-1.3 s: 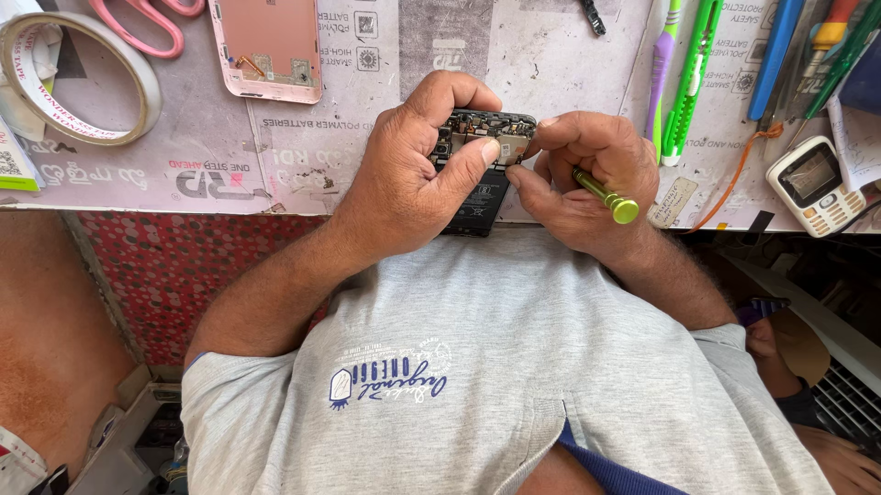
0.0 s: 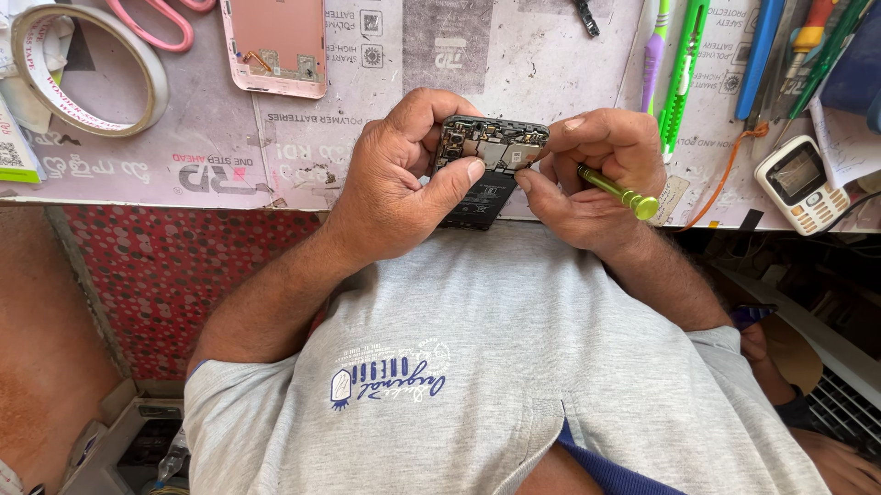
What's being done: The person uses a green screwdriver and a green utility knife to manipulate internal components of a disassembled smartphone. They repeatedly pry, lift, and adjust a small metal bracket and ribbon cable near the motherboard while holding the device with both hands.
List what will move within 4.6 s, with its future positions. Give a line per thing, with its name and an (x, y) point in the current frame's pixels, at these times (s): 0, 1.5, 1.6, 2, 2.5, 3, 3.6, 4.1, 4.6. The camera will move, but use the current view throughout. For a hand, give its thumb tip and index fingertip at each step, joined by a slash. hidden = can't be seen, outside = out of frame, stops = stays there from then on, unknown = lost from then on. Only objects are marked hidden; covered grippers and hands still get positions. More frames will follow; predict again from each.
disassembled smartphone: (485, 170) (485, 163) (486, 163) (485, 163) (484, 164) (486, 168) (471, 122) (492, 112) (498, 103)
green precision screwdriver: (606, 184) (605, 175) (606, 176) (605, 175) (604, 174) (604, 187) (704, 141) (694, 58) (723, 32)
left hand: (474, 165)/(474, 125) (473, 149)/(476, 115) (474, 149)/(475, 117) (472, 150)/(473, 119) (471, 150)/(474, 121) (476, 157)/(479, 126) (478, 85)/(468, 48) (501, 87)/(459, 49) (491, 92)/(466, 50)
right hand: (523, 167)/(578, 126) (526, 159)/(574, 118) (527, 158)/(575, 117) (527, 159)/(576, 118) (526, 160)/(572, 119) (523, 167)/(555, 132) (647, 151)/(646, 90) (670, 77)/(695, 45) (698, 47)/outside

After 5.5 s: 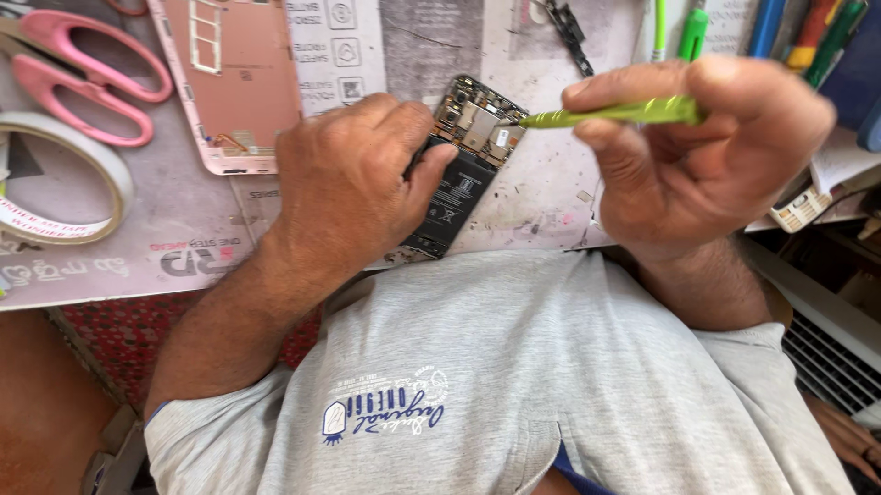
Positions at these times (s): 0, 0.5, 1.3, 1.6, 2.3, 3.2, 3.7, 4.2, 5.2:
green precision screwdriver: (606, 115) (527, 121) (521, 112) (518, 113) (465, 125) (430, 128) (429, 161) (438, 181) (459, 148)
left hand: (456, 154)/(421, 144) (456, 156)/(412, 155) (452, 156)/(413, 152) (449, 157)/(410, 153) (446, 157)/(411, 148) (469, 219)/(406, 156) (407, 172)/(389, 148) (414, 111)/(427, 90) (383, 82)/(383, 81)
right hand: (596, 132)/(712, 66) (524, 140)/(599, 86) (521, 130)/(597, 85) (518, 133)/(592, 84) (494, 125)/(491, 121) (452, 144)/(441, 139) (451, 153)/(436, 155) (449, 177)/(446, 182) (493, 158)/(480, 165)

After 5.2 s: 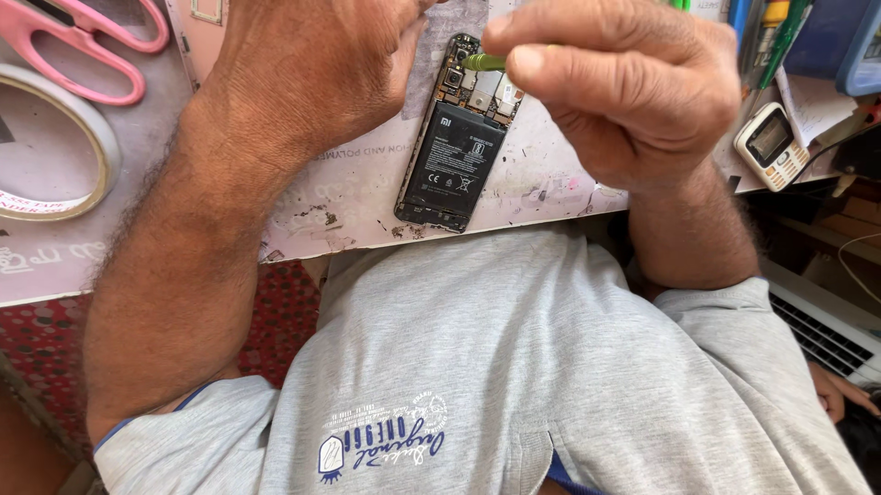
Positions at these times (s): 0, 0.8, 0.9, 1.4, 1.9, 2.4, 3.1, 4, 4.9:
disassembled smartphone: (461, 133) (461, 133) (461, 133) (461, 133) (461, 133) (456, 124) (458, 119) (502, 102) (469, 113)
green precision screwdriver: (490, 63) (505, 52) (504, 57) (501, 58) (482, 54) (512, 33) (540, 97) (586, 63) (586, 63)
green utility knife: (681, 5) (681, 5) (681, 5) (681, 5) (681, 5) (681, 5) (681, 5) (681, 5) (556, 142)
left hand: (397, 24)/(396, 24) (391, 10)/outside (389, 11)/outside (397, 10)/(429, 0) (404, 15)/(422, 15) (422, 26)/outside (398, 8)/outside (441, 108)/(465, 22) (431, 123)/(435, 37)
right hand: (523, 78)/(516, 75) (535, 73)/(541, 63) (532, 78)/(541, 69) (520, 86)/(534, 67) (516, 82)/(525, 59) (545, 53)/(574, 12) (569, 123)/(608, 70) (658, 56)/(677, 56) (534, 159)/(555, 116)

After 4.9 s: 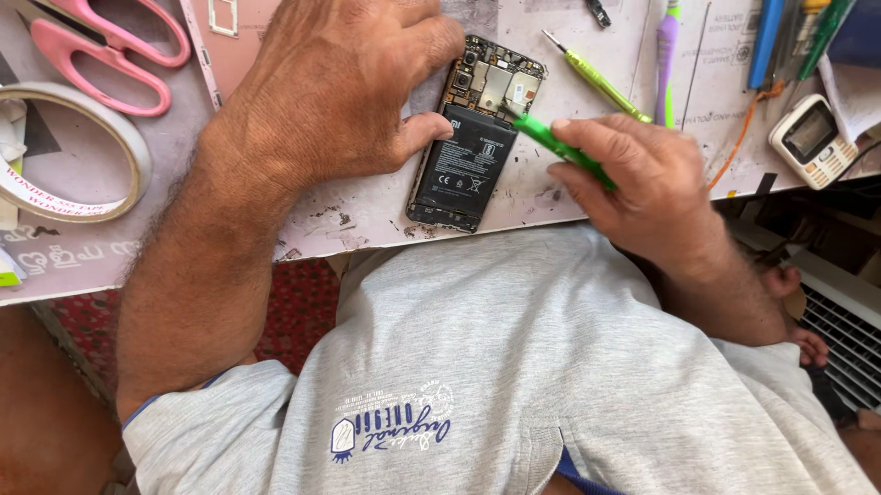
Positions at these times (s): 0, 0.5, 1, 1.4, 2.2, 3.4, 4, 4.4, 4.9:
green utility knife: (571, 154) (521, 153) (514, 153) (516, 148) (509, 150) (535, 140) (592, 136) (601, 141) (603, 130)
left hand: (442, 138)/(443, 55) (436, 134)/(452, 62) (435, 133)/(448, 65) (435, 130)/(446, 62) (436, 130)/(445, 77) (437, 132)/(447, 74) (441, 136)/(457, 71) (445, 137)/(459, 71) (451, 138)/(456, 78)
right hand: (550, 170)/(570, 127) (518, 178)/(511, 131) (515, 177)/(505, 133) (515, 174)/(507, 129) (522, 174)/(514, 130) (549, 167)/(532, 124) (573, 172)/(581, 141) (578, 175)/(586, 141) (587, 161)/(588, 133)

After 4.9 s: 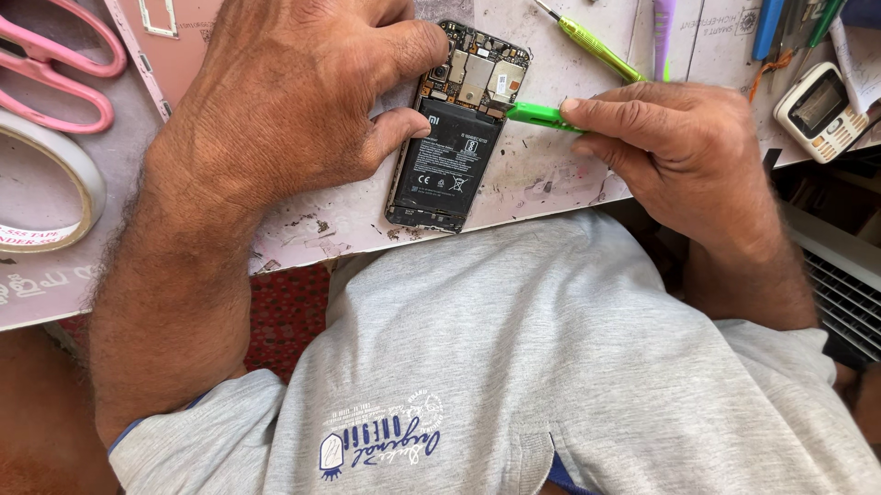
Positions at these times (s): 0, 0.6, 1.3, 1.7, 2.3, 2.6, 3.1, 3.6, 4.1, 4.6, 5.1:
green utility knife: (575, 122) (587, 123) (588, 125) (590, 129) (585, 136) (584, 140) (564, 140) (550, 144) (562, 147) (573, 129) (578, 126)
left hand: (423, 129)/(421, 62) (423, 129)/(419, 64) (424, 126)/(423, 61) (424, 127)/(420, 65) (422, 130)/(420, 62) (421, 130)/(417, 54) (413, 116)/(414, 78) (422, 112)/(436, 74) (458, 93)/(483, 51) (454, 88)/(486, 52) (450, 97)/(483, 56)
right hand: (574, 143)/(573, 113) (584, 143)/(586, 108) (587, 143)/(587, 113) (585, 144)/(592, 114) (583, 153)/(584, 122) (584, 153)/(582, 125) (562, 158)/(567, 139) (562, 165)/(554, 145) (559, 171)/(546, 152) (576, 152)/(590, 120) (578, 147)/(588, 114)

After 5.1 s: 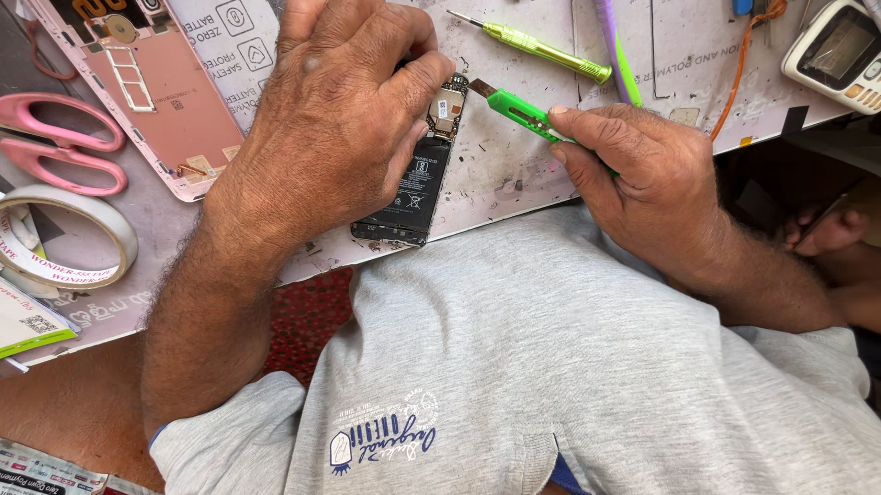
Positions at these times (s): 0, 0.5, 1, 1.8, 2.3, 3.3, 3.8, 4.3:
disassembled smartphone: (416, 159) (417, 161) (420, 161) (432, 137) (422, 109) (431, 87) stops
green utility knife: (548, 128) (547, 129) (552, 138) (548, 123) (581, 107) (567, 109) (558, 100) (547, 108)
left hand: (411, 117)/(433, 76) (420, 138)/(436, 79) (422, 134)/(444, 78) (426, 106)/(445, 65) (420, 85)/(440, 63) (425, 92)/(433, 68) (424, 100)/(435, 71) (423, 104)/(435, 75)
right hand: (551, 149)/(555, 116) (553, 153)/(555, 120) (555, 162)/(553, 129) (561, 149)/(565, 120) (601, 137)/(592, 100) (587, 140)/(576, 105) (587, 128)/(568, 88) (579, 135)/(555, 99)

